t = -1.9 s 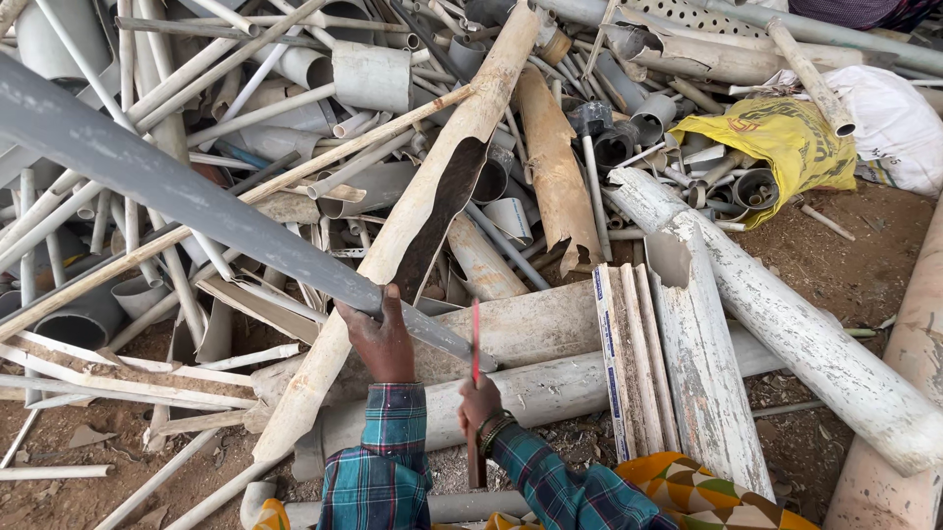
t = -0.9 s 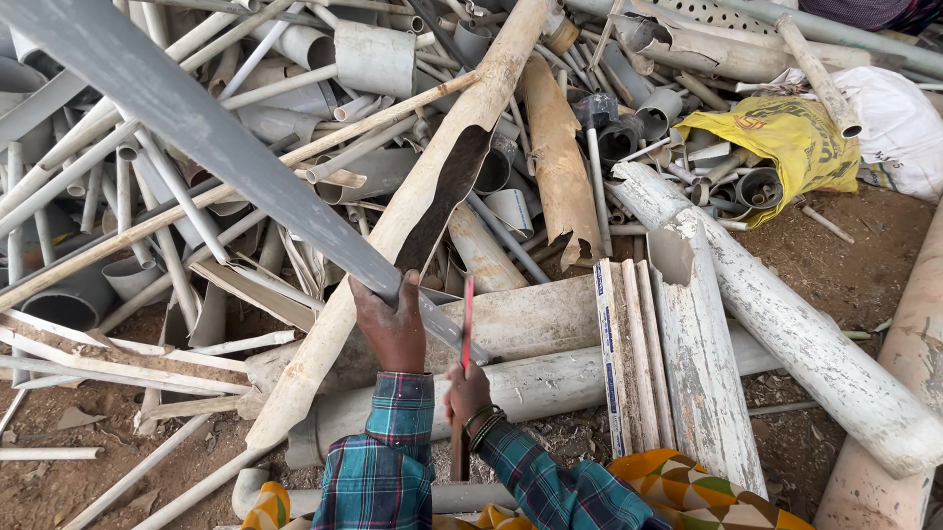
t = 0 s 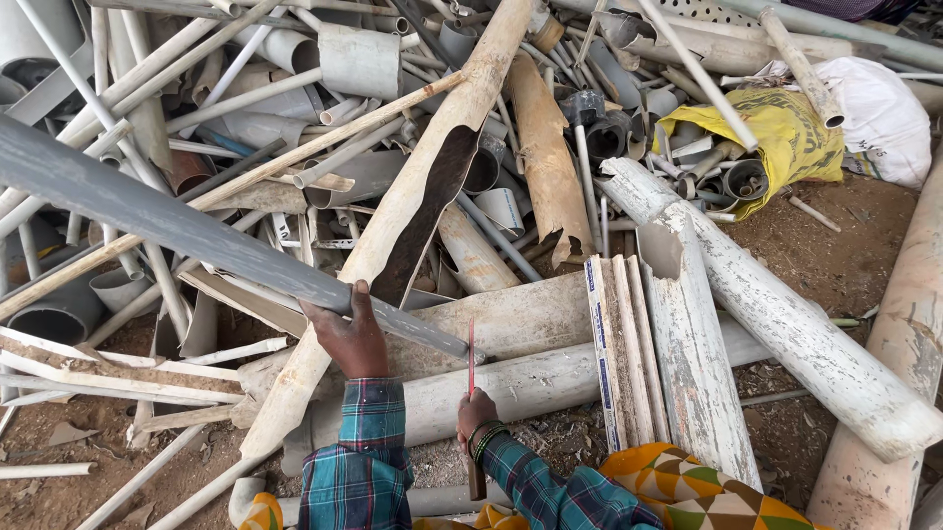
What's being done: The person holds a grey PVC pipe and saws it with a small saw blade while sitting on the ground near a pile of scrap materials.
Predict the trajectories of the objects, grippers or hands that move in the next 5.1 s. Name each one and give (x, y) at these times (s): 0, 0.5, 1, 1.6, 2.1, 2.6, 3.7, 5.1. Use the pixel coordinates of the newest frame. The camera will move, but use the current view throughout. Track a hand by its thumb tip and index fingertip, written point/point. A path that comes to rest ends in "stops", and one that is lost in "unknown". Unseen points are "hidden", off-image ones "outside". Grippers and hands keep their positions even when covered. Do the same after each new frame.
long grey PVC pipe: (221, 244) (229, 269) (268, 271) (266, 258) (270, 274) (277, 268) (272, 233) (256, 196)
red saw blade with brown handle: (473, 406) (486, 419) (484, 415) (461, 395) (481, 401) (494, 406) (474, 403) (475, 408)
left hand: (364, 280)/(312, 282) (357, 286)/(312, 291) (355, 284)/(330, 283) (364, 285)/(320, 284) (356, 283)/(332, 284) (371, 278)/(345, 276) (403, 282)/(372, 279) (402, 279)/(374, 269)
right hand: (459, 387)/(458, 400) (478, 402)/(474, 409) (469, 395)/(469, 402) (450, 375)/(444, 388) (468, 384)/(468, 391) (485, 385)/(481, 398) (467, 387)/(467, 391) (467, 396)/(464, 400)

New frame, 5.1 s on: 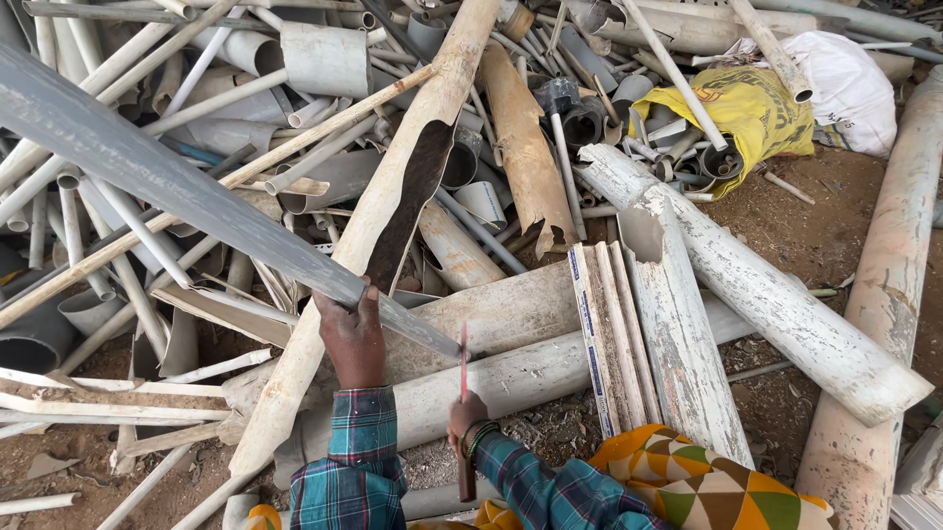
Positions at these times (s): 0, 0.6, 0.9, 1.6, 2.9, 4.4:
long grey PVC pipe: (218, 213) (212, 243) (218, 213) (205, 274) (229, 180) (208, 196)
red saw blade with brown handle: (464, 409) (459, 414) (407, 367) (443, 395) (420, 343) (413, 363)
left hand: (377, 287)/(348, 279) (377, 287)/(331, 289) (369, 288)/(342, 281) (335, 289)/(295, 295) (383, 298)/(374, 284) (388, 290)/(350, 286)
right hand: (455, 399)/(453, 403) (452, 402)/(449, 406) (402, 379)/(402, 376) (428, 382)/(423, 393) (412, 350)/(405, 372) (409, 371)/(413, 365)

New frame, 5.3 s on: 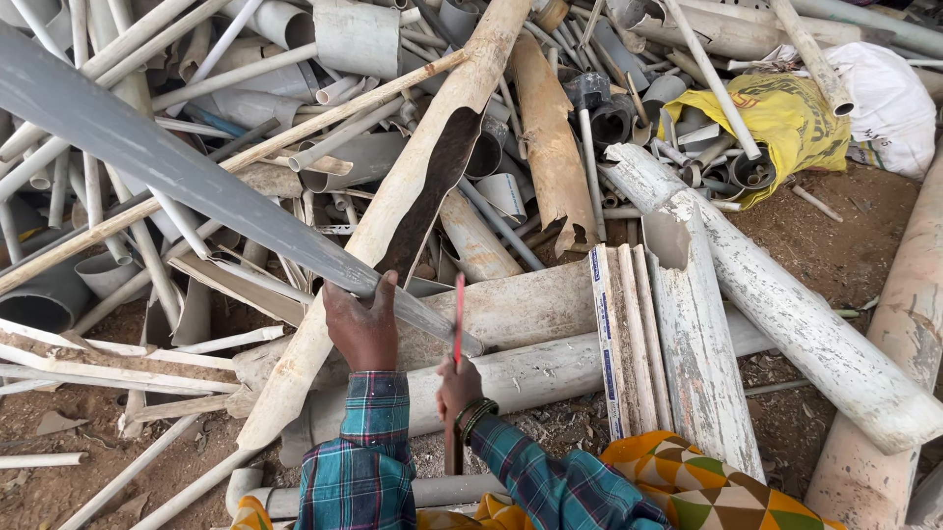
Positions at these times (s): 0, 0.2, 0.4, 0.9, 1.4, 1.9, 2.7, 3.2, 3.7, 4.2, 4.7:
long grey PVC pipe: (228, 203) (236, 184) (226, 207) (227, 190) (228, 234) (227, 237) (240, 195) (237, 217) (238, 195) (225, 212) (228, 188)
red saw blade with brown handle: (455, 374) (431, 349) (477, 394) (487, 407) (483, 398) (478, 396) (436, 337) (447, 345) (457, 357) (466, 372) (467, 384)
left hand: (392, 274)/(353, 274) (404, 274)/(378, 281) (391, 275)/(364, 281) (391, 273)/(368, 266) (389, 282)/(352, 283) (374, 288)/(361, 275) (408, 288)/(400, 281) (393, 290)/(389, 283) (401, 293)/(398, 280) stops
right hand: (446, 362)/(439, 376) (427, 353)/(420, 368) (465, 375)/(463, 389) (476, 392)/(472, 400) (470, 381)/(467, 390) (471, 383)/(471, 391) (444, 333)/(430, 362) (444, 337)/(443, 362) (451, 344)/(450, 369) (461, 345)/(456, 376) (459, 356)/(455, 382)

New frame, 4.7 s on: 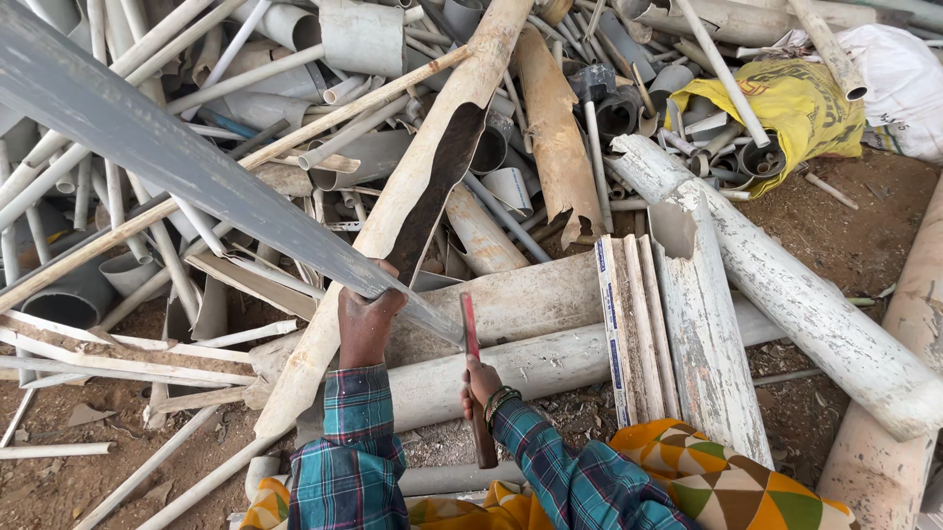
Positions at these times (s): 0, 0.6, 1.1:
long grey PVC pipe: (233, 191) (229, 190) (225, 209)
red saw blade with brown handle: (476, 377) (460, 372) (449, 374)
right hand: (467, 350)/(463, 376) (459, 340)/(452, 370) (444, 343)/(437, 373)

